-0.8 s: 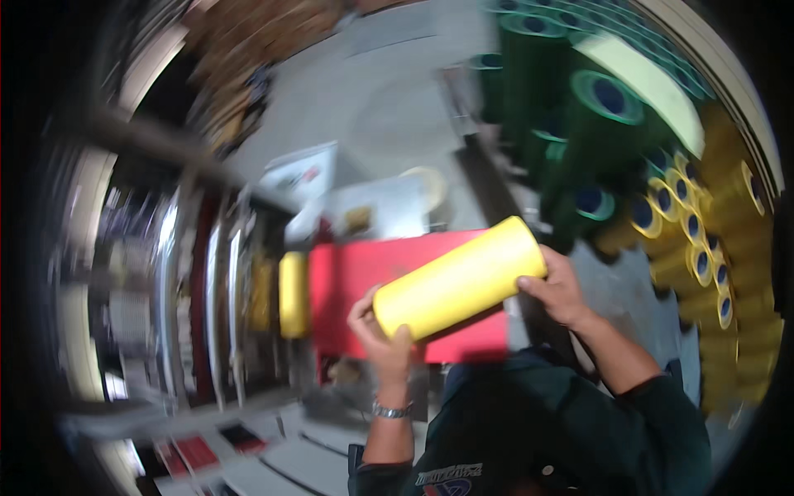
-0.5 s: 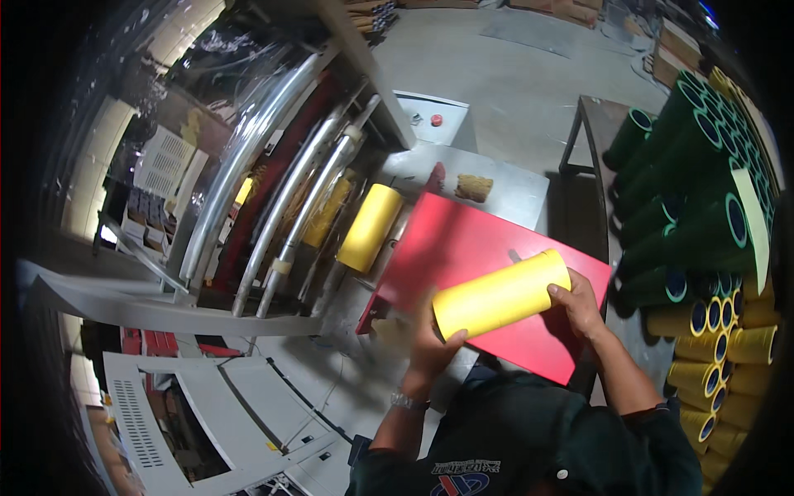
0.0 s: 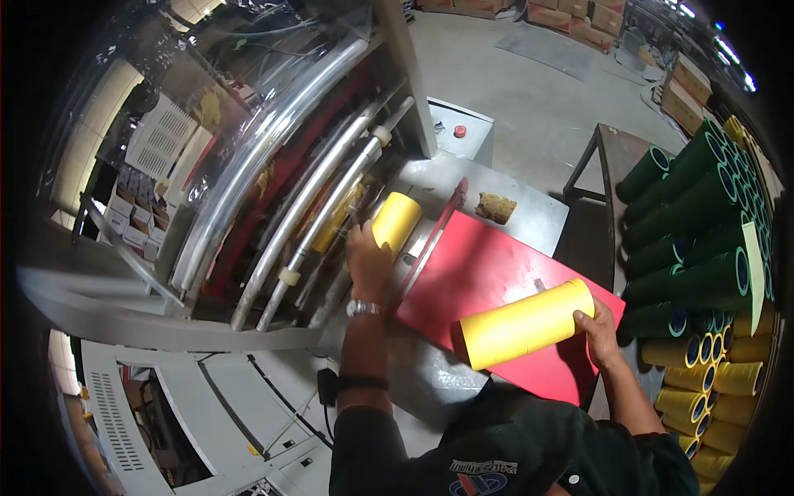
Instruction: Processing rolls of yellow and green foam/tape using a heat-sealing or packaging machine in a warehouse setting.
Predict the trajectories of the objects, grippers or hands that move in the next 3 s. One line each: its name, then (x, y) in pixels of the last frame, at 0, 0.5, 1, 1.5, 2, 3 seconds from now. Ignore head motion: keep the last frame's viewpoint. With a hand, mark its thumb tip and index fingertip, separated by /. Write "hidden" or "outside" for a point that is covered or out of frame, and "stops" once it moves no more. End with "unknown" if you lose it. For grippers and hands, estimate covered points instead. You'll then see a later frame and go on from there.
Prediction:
yellow tape roll: (526, 324) (529, 324) (531, 324) (531, 324) (529, 322) (401, 253)
yellow tape roll: (390, 231) (404, 241) (396, 241) (330, 223) (330, 223) hidden
left hand: (383, 244)/(372, 224) (402, 259)/(401, 247) (399, 257)/(396, 245) (481, 353)/(463, 302) (495, 362)/(477, 313) (398, 295)/(373, 275)
right hand: (576, 314)/(570, 302) (580, 311)/(573, 302) (586, 309)/(576, 298) (587, 309)/(577, 298) (579, 304)/(584, 279) (419, 229)/(426, 213)

